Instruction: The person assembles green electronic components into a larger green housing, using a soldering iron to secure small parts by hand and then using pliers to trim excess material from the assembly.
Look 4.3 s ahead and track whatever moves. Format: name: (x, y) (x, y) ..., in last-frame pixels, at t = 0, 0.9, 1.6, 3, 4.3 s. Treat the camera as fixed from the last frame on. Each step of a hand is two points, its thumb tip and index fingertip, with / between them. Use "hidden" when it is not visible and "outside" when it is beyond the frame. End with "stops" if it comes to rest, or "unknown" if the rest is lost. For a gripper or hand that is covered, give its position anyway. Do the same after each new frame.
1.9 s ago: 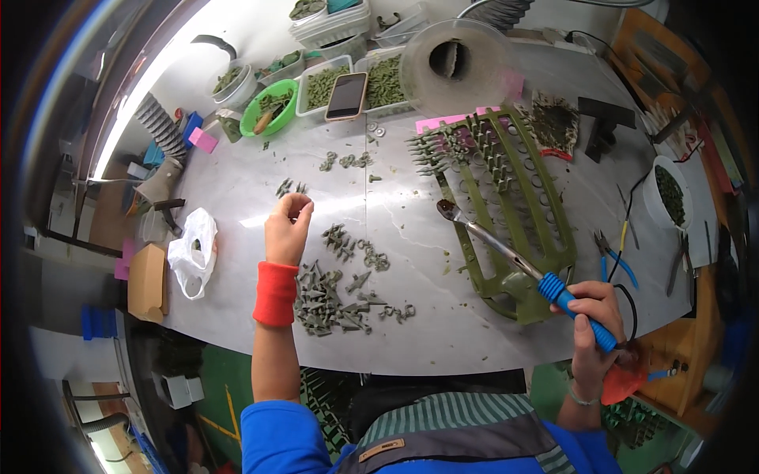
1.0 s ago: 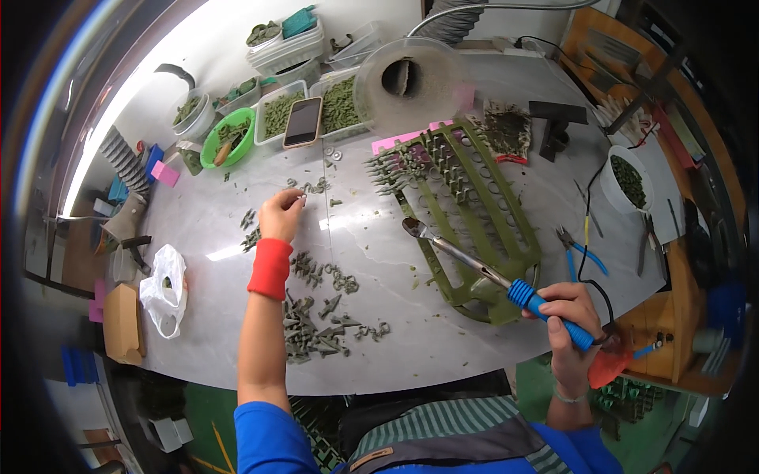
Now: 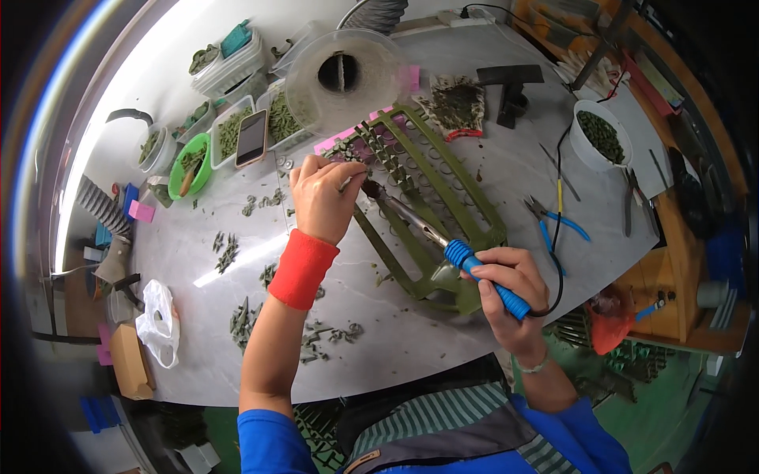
blue-handled soldering iron: (446, 243) (457, 267) (461, 259) (471, 275) (434, 253)
small green ring piece: hidden (277, 191) (356, 183) hidden hidden
small green spiked piece: hidden hidden hidden (272, 268) (339, 198)
left hand: (362, 177)/(361, 168) (282, 194)/(276, 185) (349, 194)/(348, 184) (271, 267)/(261, 263) (340, 203)/(338, 190)
right hand: (479, 283)/(477, 271) (508, 315)/(503, 301) (505, 300)/(500, 290) (522, 319)/(519, 306) (476, 290)/(472, 278)

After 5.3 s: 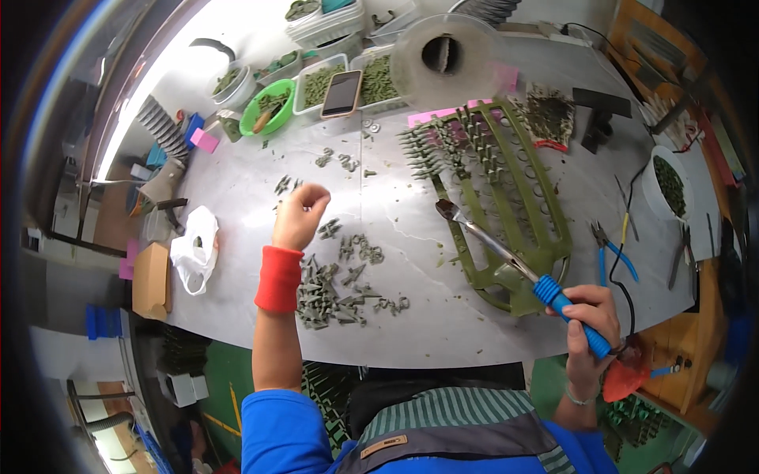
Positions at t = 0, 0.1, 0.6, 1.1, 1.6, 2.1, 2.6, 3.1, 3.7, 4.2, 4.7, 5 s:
blue-handled soldering iron: (528, 273) (524, 275) (525, 278) (526, 276) (529, 283) (535, 280) (539, 265) (536, 261) (541, 280) (520, 265) (515, 261) (526, 275)
small green spiked piece: (330, 229) (330, 229) (330, 221) (356, 213) (345, 214) (345, 214) (345, 214) (345, 214) (343, 212) (429, 188) (432, 184) (430, 182)
small green ring piece: hidden hidden hidden hidden (345, 169) (337, 178) (465, 175) (459, 176) hidden hidden hidden hidden
left hand: (327, 199)/(325, 196) (324, 217)/(321, 212) (330, 227)/(326, 220) (355, 213)/(352, 208) (350, 171)/(346, 167) (338, 182)/(338, 176) (456, 178)/(457, 169) (454, 178)/(456, 172) (342, 219)/(335, 209) (428, 189)/(425, 180) (431, 189)/(430, 179) (426, 188)/(424, 175)
right hand: (567, 323)/(568, 311) (566, 324)/(566, 312) (564, 326)/(564, 314) (562, 325)/(563, 312) (567, 332)/(567, 320) (570, 331)/(572, 317) (567, 310)/(567, 299) (567, 303)/(568, 294) (580, 326)/(579, 317) (552, 308)/(551, 298) (543, 303)/(544, 294) (559, 320)/(560, 310)

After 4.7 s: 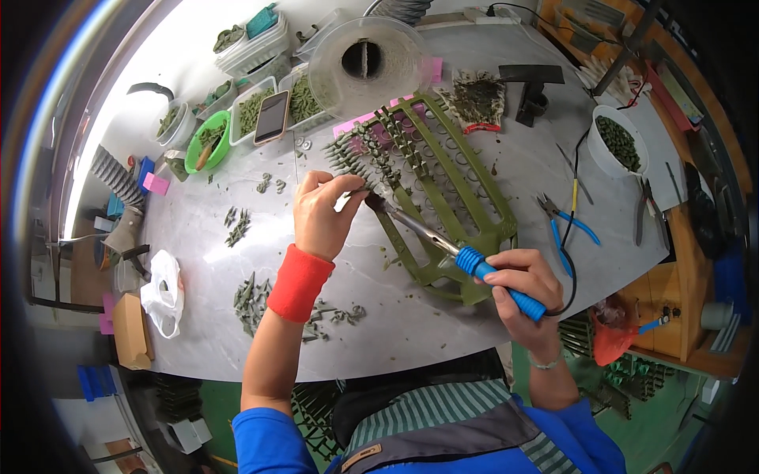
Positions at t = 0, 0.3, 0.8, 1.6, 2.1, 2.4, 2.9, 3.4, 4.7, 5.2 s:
blue-handled soldering iron: (454, 251) (468, 263) (478, 276) (488, 271) (496, 271) (494, 270) (500, 269) (493, 248) (496, 272) (485, 263)
small green ring piece: hidden hidden (283, 186) (297, 209) (330, 206) (323, 208) (308, 204) (396, 177) hidden hidden
small green spiked piece: hidden hidden hidden hidden hidden hidden hidden hidden (297, 261) (358, 211)
left hand: (364, 195)/(360, 185) (358, 195)/(353, 182) (280, 181)/(271, 186) (282, 210)/(285, 206) (324, 208)/(321, 196) (317, 217)/(321, 208) (307, 212)/(304, 197) (390, 188)/(392, 178) (299, 263)/(290, 261) (353, 215)/(354, 197)
right hand: (494, 287)/(491, 278) (514, 302)/(511, 292) (533, 315)/(531, 305) (541, 309)/(537, 300) (549, 311)/(547, 299) (548, 310)/(547, 299) (551, 309)/(549, 299) (534, 279)/(531, 274) (557, 309)/(555, 296) (533, 293)/(529, 285)

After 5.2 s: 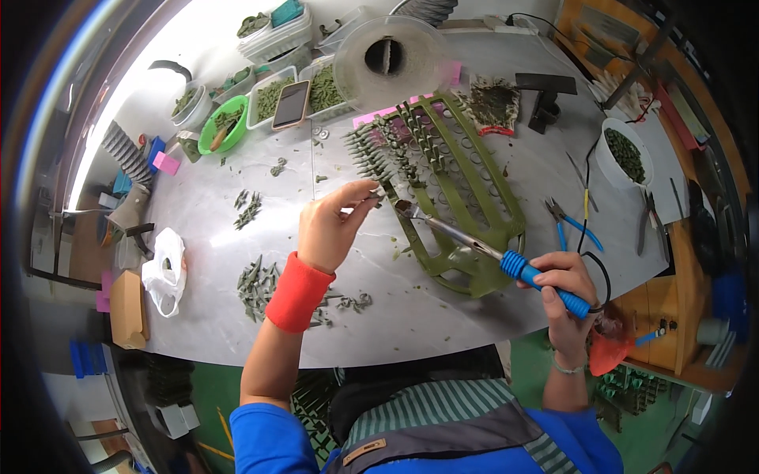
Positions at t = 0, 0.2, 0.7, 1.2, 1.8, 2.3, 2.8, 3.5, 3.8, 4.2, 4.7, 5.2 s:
blue-handled soldering iron: (497, 255) (492, 252) (480, 247) (493, 253) (497, 269) (500, 278) (504, 278) (507, 276) (516, 271) (518, 251) (512, 241) (523, 266)
small green spiked piece: (375, 199) (382, 198) (384, 190) (390, 190) hidden hidden hidden hidden hidden hidden hidden hidden
small green ring piece: hidden hidden hidden hidden hidden (281, 170) (291, 196) (282, 188) (310, 183) (418, 183) (421, 183) hidden
left hand: (369, 203)/(372, 185) (377, 201)/(378, 189) (382, 192)/(382, 181) (389, 194)/(389, 181) (250, 194)/(249, 195) (280, 175)/(279, 168) (288, 201)/(287, 190) (282, 193)/(279, 186) (307, 190)/(306, 179) (411, 189)/(412, 175) (414, 188)/(417, 178) (290, 197)/(288, 188)
right hand: (541, 287)/(537, 279) (538, 284)/(533, 275) (520, 278)/(517, 271) (539, 284)/(536, 278) (560, 306)/(555, 296) (561, 316)/(559, 303) (562, 314)/(560, 303) (562, 313)/(562, 304) (572, 307)/(569, 298) (561, 283)/(558, 276) (552, 270)/(550, 265) (580, 296)/(572, 287)

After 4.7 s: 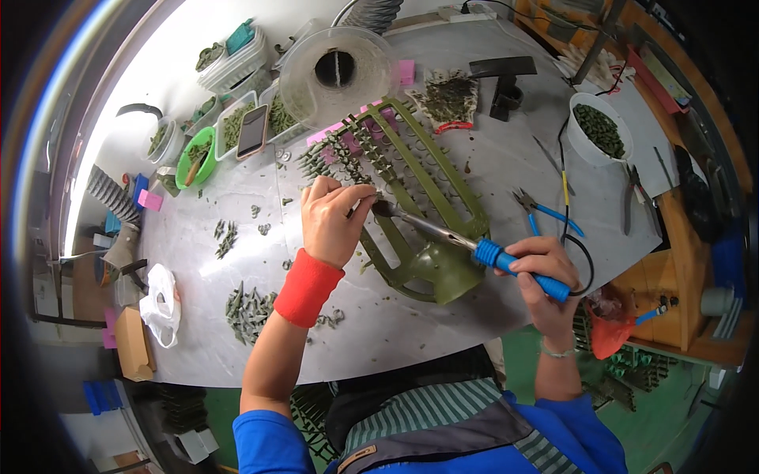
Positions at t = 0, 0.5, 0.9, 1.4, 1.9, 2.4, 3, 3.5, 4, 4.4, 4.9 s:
blue-handled soldering iron: (471, 245) (485, 271) (481, 274) (480, 277) (469, 283) (462, 275) (443, 261) (464, 276) (461, 286) (488, 272) (493, 267)
small green ring piece: (263, 229) (263, 229) (272, 232) (270, 236) (270, 236) (270, 236) (270, 236) (270, 236) (267, 238) (319, 224) (332, 230)
small green spiked piece: hidden hidden hidden hidden (227, 240) (316, 227) (348, 216) hidden hidden hidden hidden
left hand: (370, 201)/(372, 191) (263, 222)/(259, 213) (272, 236)/(268, 228) (255, 222)/(252, 222) (235, 239)/(227, 239) (313, 237)/(312, 222) (346, 221)/(344, 209) (330, 212)/(326, 200) (266, 243)/(264, 233) (316, 234)/(315, 222) (325, 230)/(328, 223)
right hand: (519, 271)/(515, 267) (550, 298)/(542, 288) (544, 304)/(542, 295) (548, 313)/(543, 301) (542, 318)/(536, 304) (522, 303)/(518, 295) (489, 285)/(485, 279) (523, 302)/(519, 295) (523, 313)/(521, 303) (548, 301)/(544, 292) (551, 296)/(547, 287)

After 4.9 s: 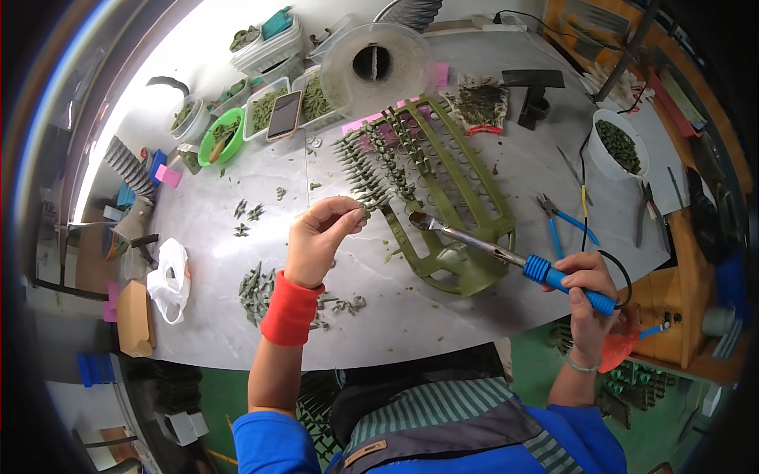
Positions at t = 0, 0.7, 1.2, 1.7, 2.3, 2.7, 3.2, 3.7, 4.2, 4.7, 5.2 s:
blue-handled soldering iron: (517, 260) (518, 261) (514, 250) (505, 238) (518, 263) (511, 273) (501, 264) (488, 254) (499, 262) (498, 276) (521, 265)
small green ring piece: (363, 214) (306, 226) (407, 197) (413, 193) hidden hidden hidden hidden hidden hidden hidden
small green spiked piece: (255, 212) (255, 212) (255, 212) (255, 212) (255, 212) (257, 211) (334, 217) (380, 216) (381, 215) hidden hidden
small green ring piece: (281, 193) (281, 193) (281, 193) (281, 193) (281, 193) (281, 193) (281, 193) (281, 193) (281, 193) (286, 193) (328, 200)
left hand: (355, 214)/(358, 208) (302, 225)/(302, 222) (400, 201)/(400, 193) (406, 199)/(406, 193) (248, 190)/(251, 189) (272, 211)/(262, 209) (334, 227)/(334, 212) (380, 222)/(378, 210) (382, 222)/(384, 208) (286, 189)/(275, 195) (322, 207)/(324, 194)
right hand: (570, 289)/(566, 281) (572, 292)/(568, 284) (562, 276)/(558, 268) (545, 263)/(545, 258) (574, 291)/(574, 282) (575, 302)/(571, 292) (557, 290)/(552, 284) (535, 276)/(533, 270) (550, 286)/(548, 280) (560, 299)/(554, 291) (580, 294)/(576, 287)

